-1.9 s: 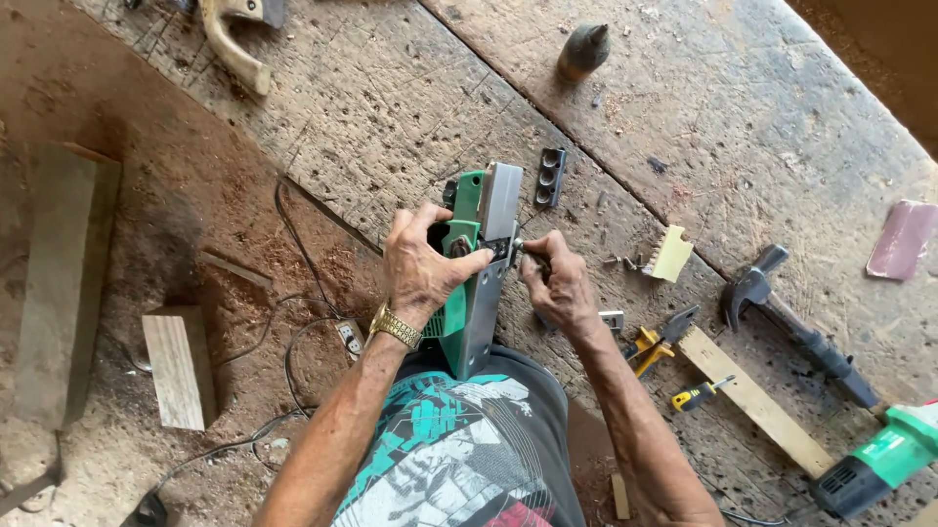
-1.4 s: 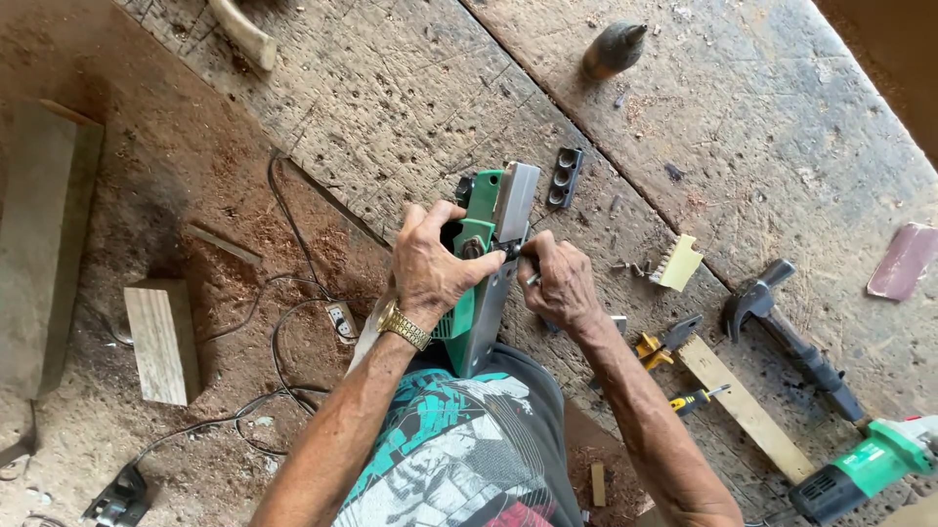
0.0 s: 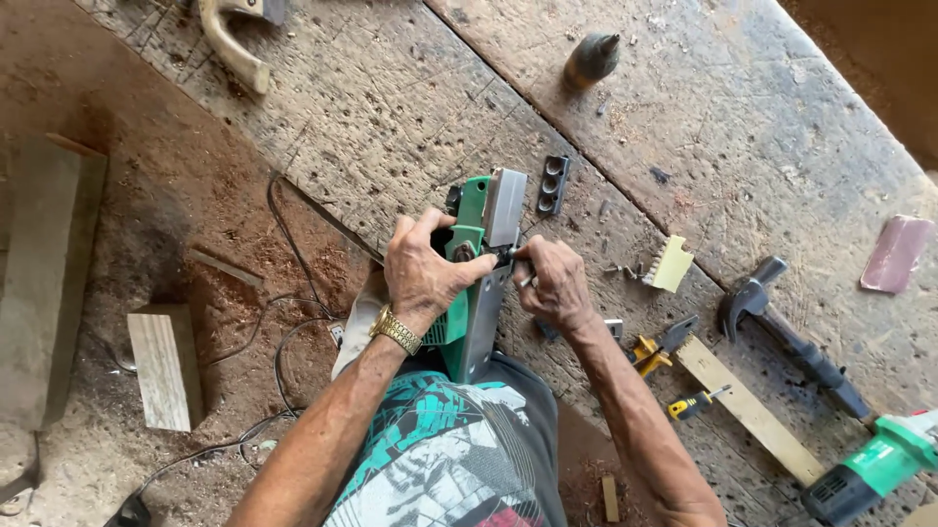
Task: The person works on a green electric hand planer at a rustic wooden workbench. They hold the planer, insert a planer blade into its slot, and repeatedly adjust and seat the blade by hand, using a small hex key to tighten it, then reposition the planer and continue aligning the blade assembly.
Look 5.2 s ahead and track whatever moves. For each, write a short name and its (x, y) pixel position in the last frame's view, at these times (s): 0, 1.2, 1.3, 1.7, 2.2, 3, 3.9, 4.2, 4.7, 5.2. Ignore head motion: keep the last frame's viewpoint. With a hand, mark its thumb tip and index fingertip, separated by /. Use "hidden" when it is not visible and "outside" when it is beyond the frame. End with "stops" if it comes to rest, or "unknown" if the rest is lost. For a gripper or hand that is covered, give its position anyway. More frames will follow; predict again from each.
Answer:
green electric hand planer: (478, 275) (475, 255) (475, 253) (476, 244) (477, 263) (475, 263) (475, 271) (479, 272) (479, 255) (475, 265)
metal T-handle wrench: (525, 268) (511, 274) (522, 266) (524, 260) (519, 283) (523, 278) (519, 279) (513, 284) (530, 277) (536, 275)
right hand: (523, 261)/(519, 256) (498, 265)/(508, 268) (511, 247)/(522, 270) (523, 234)/(522, 265) (512, 267)/(511, 270) (515, 264)/(514, 261) (512, 268)/(508, 261) (505, 276)/(508, 272) (522, 245)/(531, 279) (530, 250)/(536, 276)

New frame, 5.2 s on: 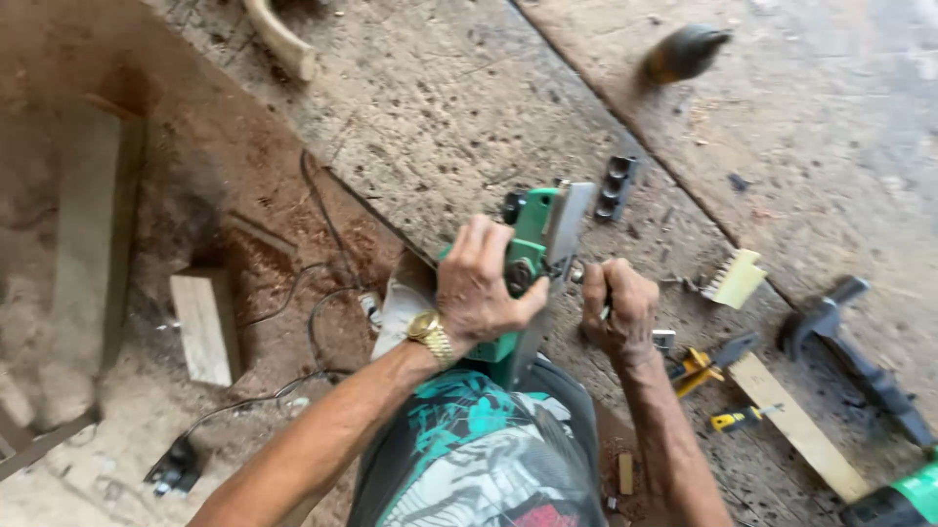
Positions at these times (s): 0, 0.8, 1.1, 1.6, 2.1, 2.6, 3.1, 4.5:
green electric hand planer: (533, 278) (534, 279) (529, 274) (521, 258) (524, 262) (526, 279) (523, 271) (507, 258)
metal T-handle wrench: (599, 293) (561, 279) (551, 272) (567, 296) (580, 300) (644, 238) stops
left hand: (539, 277)/(515, 236) (545, 283)/(517, 232) (540, 282)/(515, 229) (532, 280)/(508, 225) (532, 273)/(505, 220) (532, 269)/(474, 212) (532, 279)/(457, 230) (518, 249)/(459, 197)
right hand: (595, 264)/(597, 292) (560, 282)/(560, 281) (548, 284)/(563, 284) (565, 255)/(564, 299) (579, 256)/(572, 279) (690, 271)/(702, 260) (602, 321)/(640, 320) (623, 332)/(646, 333)

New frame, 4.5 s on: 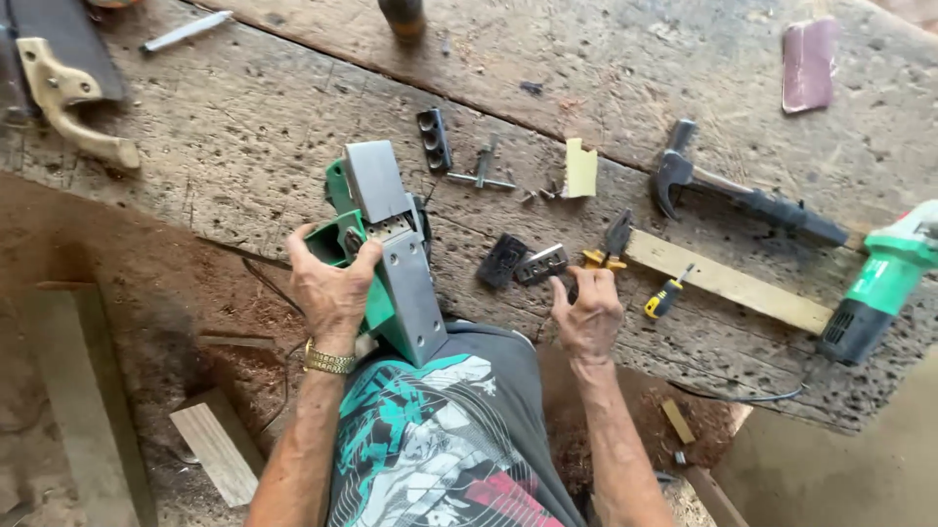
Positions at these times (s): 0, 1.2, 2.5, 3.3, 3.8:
green electric hand planer: (383, 252) (397, 257) (389, 258) (387, 259) (408, 273)
silver-edged planer blade: (541, 265) (552, 269) (403, 239) (393, 235) (388, 269)
left hand: (382, 239)/(316, 219) (401, 261)/(352, 248) (397, 278)/(354, 251) (397, 276)/(357, 262) (385, 306)/(379, 263)
right hand: (550, 279)/(568, 269) (550, 284)/(576, 272) (418, 249)/(429, 233) (408, 244)/(418, 227) (396, 270)/(439, 211)

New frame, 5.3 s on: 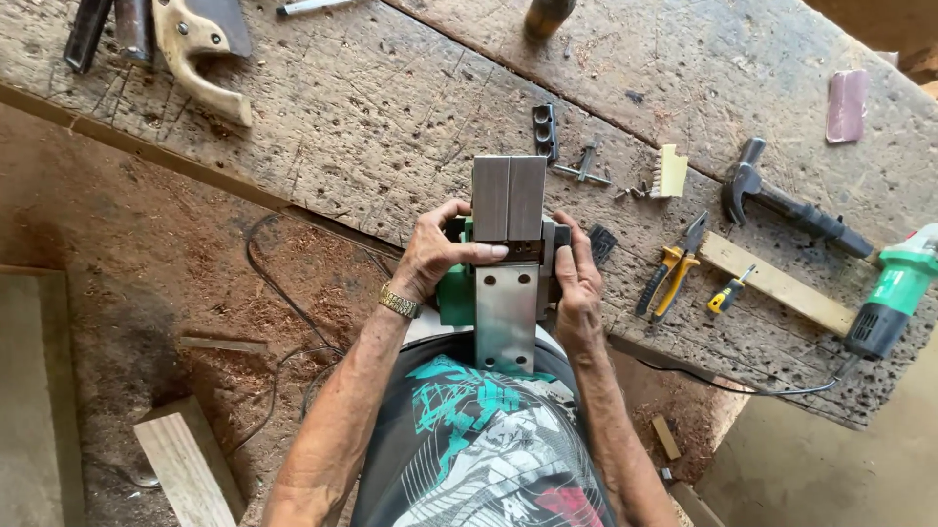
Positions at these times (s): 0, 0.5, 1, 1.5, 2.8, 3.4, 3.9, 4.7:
black three-hole clamp plate: (545, 133) (545, 133) (545, 133) (545, 133) (663, 84) (636, 100) (682, 217) (519, 262)
right hand: (563, 245)/(559, 211) (556, 237)/(552, 212) (530, 244)/(561, 219) (582, 205)/(567, 199) (623, 86)/(679, 68) (598, 109)/(647, 90) (734, 251)/(641, 176) (486, 280)/(556, 234)

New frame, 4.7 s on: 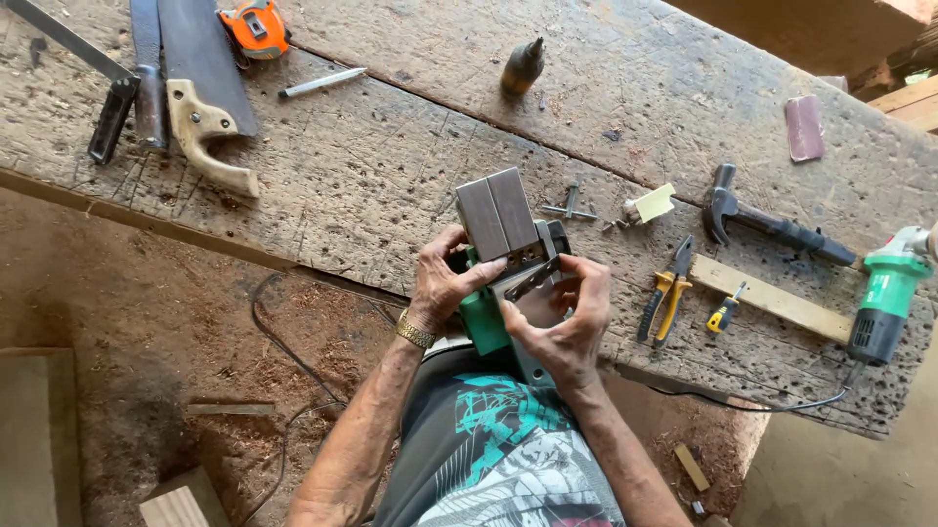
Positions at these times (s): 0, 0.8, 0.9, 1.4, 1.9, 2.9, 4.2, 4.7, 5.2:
black three-hole clamp plate: (532, 278) (523, 257) (523, 258) (522, 256) (520, 263) (532, 263) (523, 266) (522, 261) (517, 260)
small metal bolt: (608, 227) (608, 227) (608, 227) (608, 227) (602, 230) (543, 257) hidden hidden hidden
right hand: (501, 301)/(561, 252) (518, 265)/(547, 236) (520, 265)/(545, 235) (606, 265)/(618, 247) (599, 235)/(607, 226) (553, 260)/(540, 262) (539, 253)/(563, 257) (541, 250)/(558, 254) (532, 255)/(559, 266)

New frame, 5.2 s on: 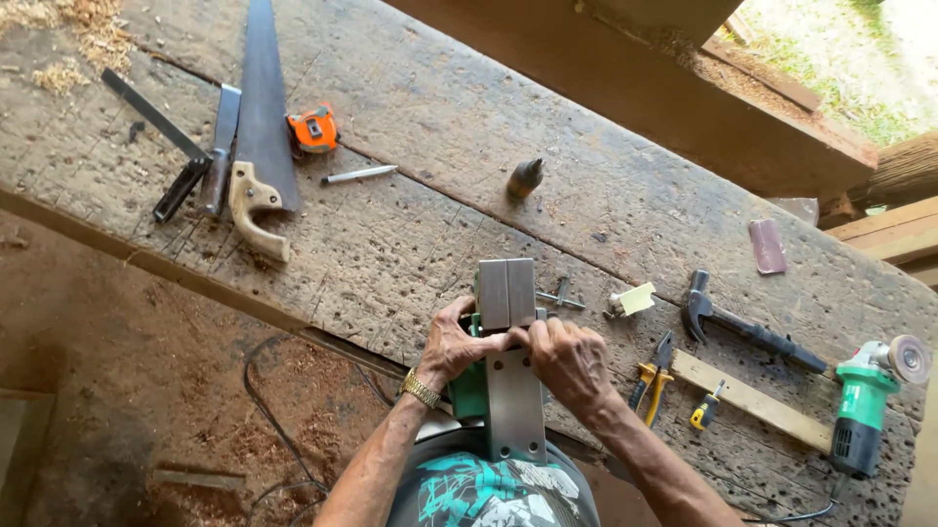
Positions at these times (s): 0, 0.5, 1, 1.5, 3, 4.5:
right hand: (519, 332)/(543, 344) (528, 335)/(541, 335) (526, 327)/(549, 337) (534, 326)/(547, 331) stops

